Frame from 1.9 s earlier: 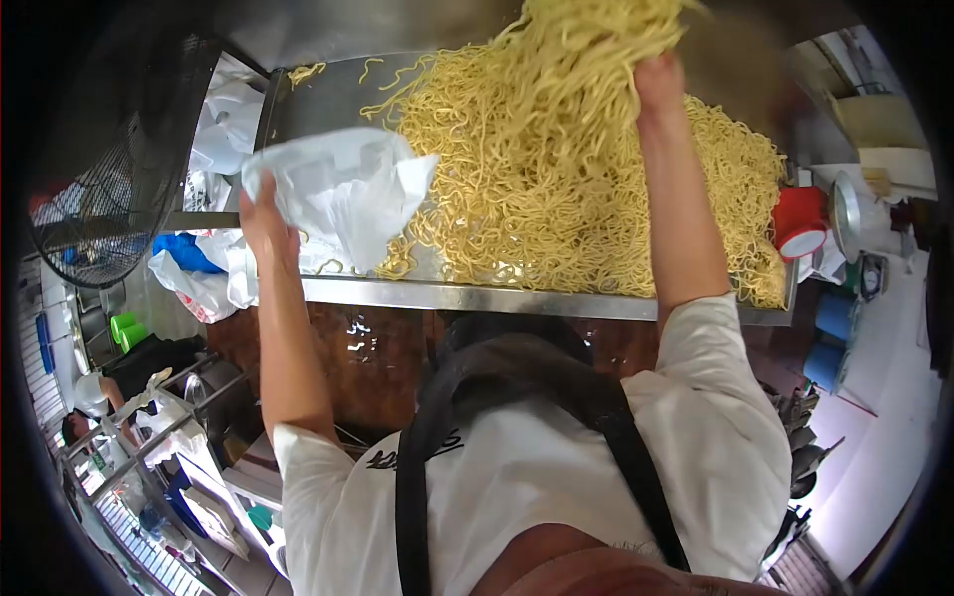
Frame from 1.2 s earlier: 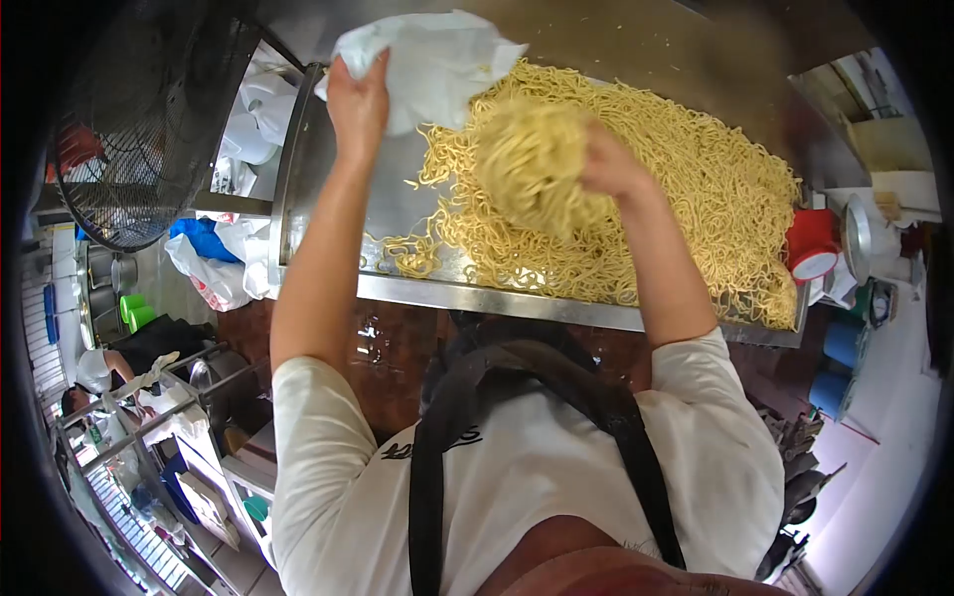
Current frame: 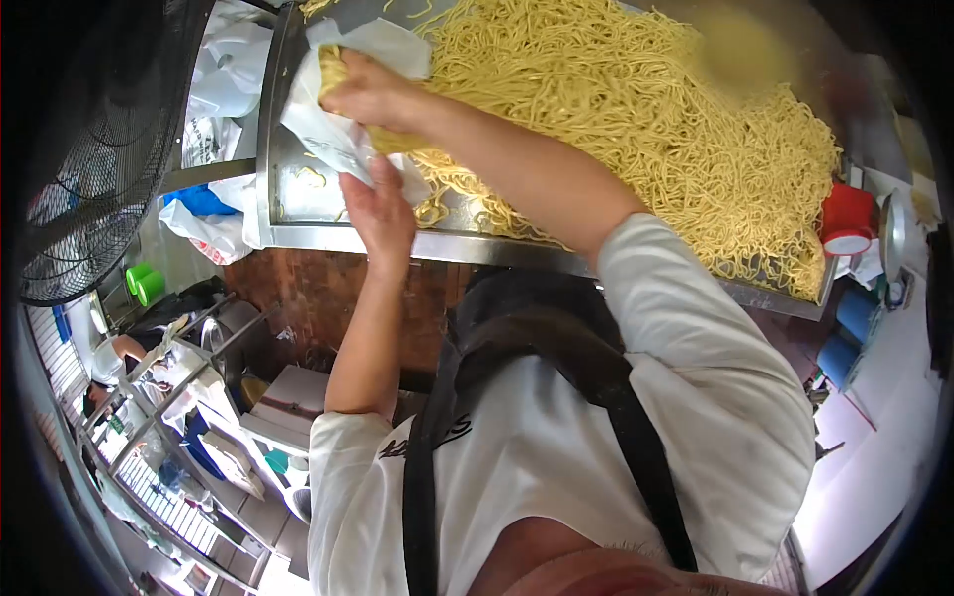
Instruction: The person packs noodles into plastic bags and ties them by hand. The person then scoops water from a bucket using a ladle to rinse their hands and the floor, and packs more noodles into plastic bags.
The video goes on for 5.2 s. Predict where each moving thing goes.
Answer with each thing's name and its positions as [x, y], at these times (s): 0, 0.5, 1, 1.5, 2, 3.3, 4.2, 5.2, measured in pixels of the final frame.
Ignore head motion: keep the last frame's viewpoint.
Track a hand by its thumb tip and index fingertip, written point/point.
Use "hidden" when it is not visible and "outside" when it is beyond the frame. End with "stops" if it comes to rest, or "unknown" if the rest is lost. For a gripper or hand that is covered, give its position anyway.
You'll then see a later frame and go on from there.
white plastic bag: [350, 107] [338, 105] [354, 120] [348, 126] [363, 130] [367, 123] [390, 118] [375, 103]
bunch of yellow noodles: [350, 97] [335, 104] [427, 139] [427, 137] [459, 120] [451, 136] [482, 116] [472, 132]
left hand: [379, 151]/[380, 145] [385, 192]/[388, 164] [346, 179]/[368, 200] [421, 163]/[382, 124] [442, 139]/[438, 110] [413, 152]/[411, 137] [494, 161]/[485, 171] [412, 171]/[401, 145]
right hand: [321, 104]/[327, 77] [333, 126]/[320, 112] [507, 99]/[488, 74] [459, 142]/[438, 117] [484, 140]/[476, 100] [570, 145]/[561, 137] [741, 146]/[726, 134] [558, 141]/[550, 119]

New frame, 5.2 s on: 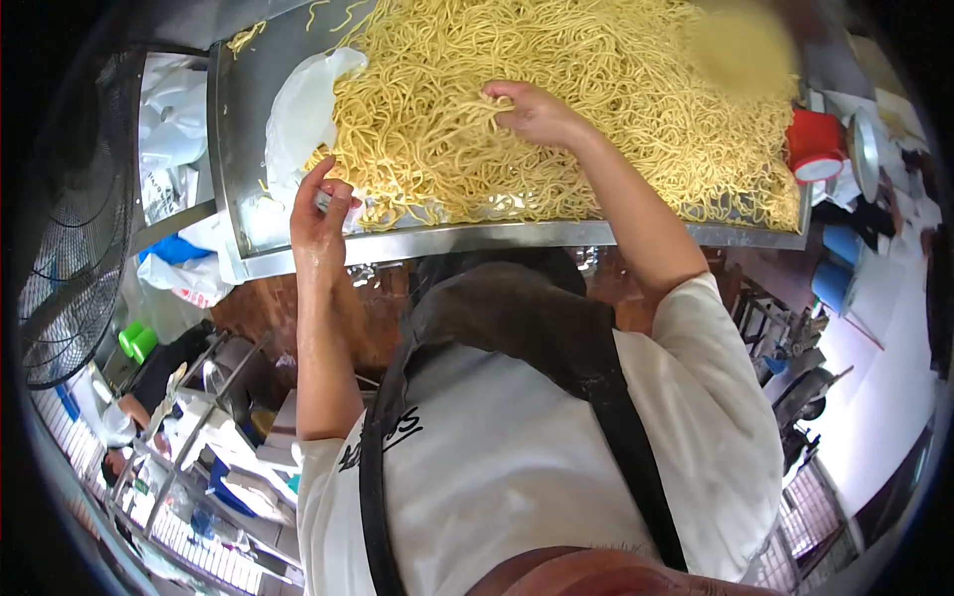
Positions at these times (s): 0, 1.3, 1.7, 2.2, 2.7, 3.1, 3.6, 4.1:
white plastic bag: [303, 127] [306, 131] [311, 129] [267, 121] [226, 110] [253, 99] [264, 87] [242, 99]
bunch of yellow noodles: [402, 131] [410, 108] [395, 104] [360, 119] [283, 102] [306, 96] [294, 103] [328, 104]
left hand: [349, 182]/[336, 160] [407, 131]/[408, 107] [391, 129]/[395, 99] [273, 160]/[255, 139] [286, 190]/[239, 132] [313, 167]/[284, 117] [275, 198]/[247, 138] [264, 161]/[248, 104]
right hand: [489, 121]/[478, 100] [446, 115]/[433, 93] [413, 126]/[413, 103] [428, 112]/[419, 69] [264, 163]/[243, 144] [580, 75]/[586, 32] [272, 158]/[270, 139] [386, 114]/[372, 96]

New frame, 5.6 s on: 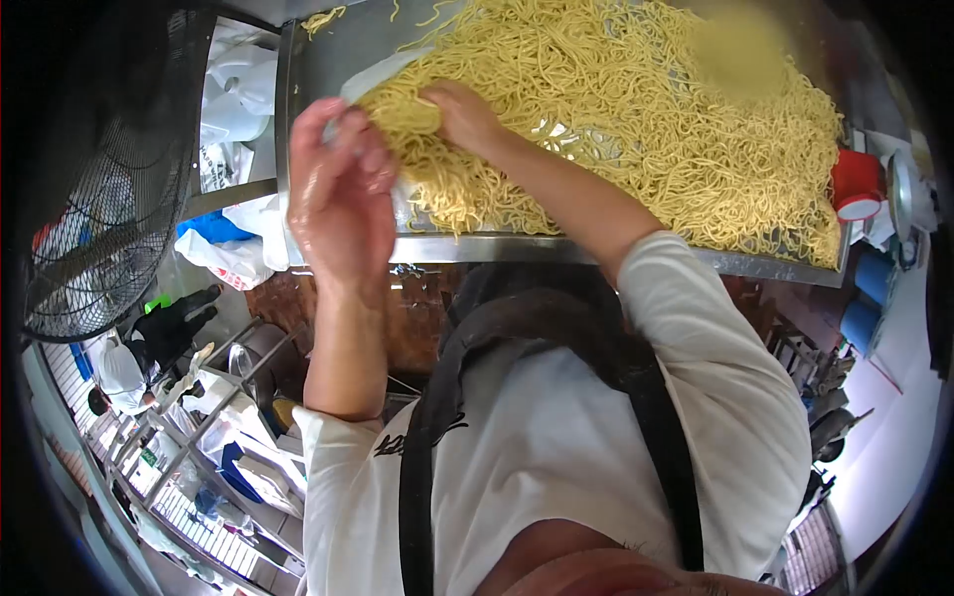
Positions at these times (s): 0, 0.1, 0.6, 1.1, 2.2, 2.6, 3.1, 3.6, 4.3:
white plastic bag: [370, 86] [375, 70] [349, 161] [351, 166] [338, 170] [336, 181] [328, 179] [329, 178] [304, 200]
bunch of yellow noodles: [405, 116] [413, 97] [391, 147] [384, 115] [379, 147] [368, 174] [353, 177] [328, 192] [342, 145]
left hand: [330, 145]/[338, 96] [327, 151]/[328, 85] [261, 195]/[270, 152] [263, 161]/[251, 133] [419, 137]/[412, 101] [339, 206]/[330, 195] [346, 209]/[337, 188] [342, 203]/[330, 174] [289, 212]/[243, 170]
right hand: [429, 128]/[417, 97] [355, 141]/[345, 118] [460, 173]/[445, 132] [379, 170]/[334, 155] [447, 132]/[422, 109] [657, 66]/[643, 56] [371, 96]/[347, 87] outside [418, 141]/[398, 118]

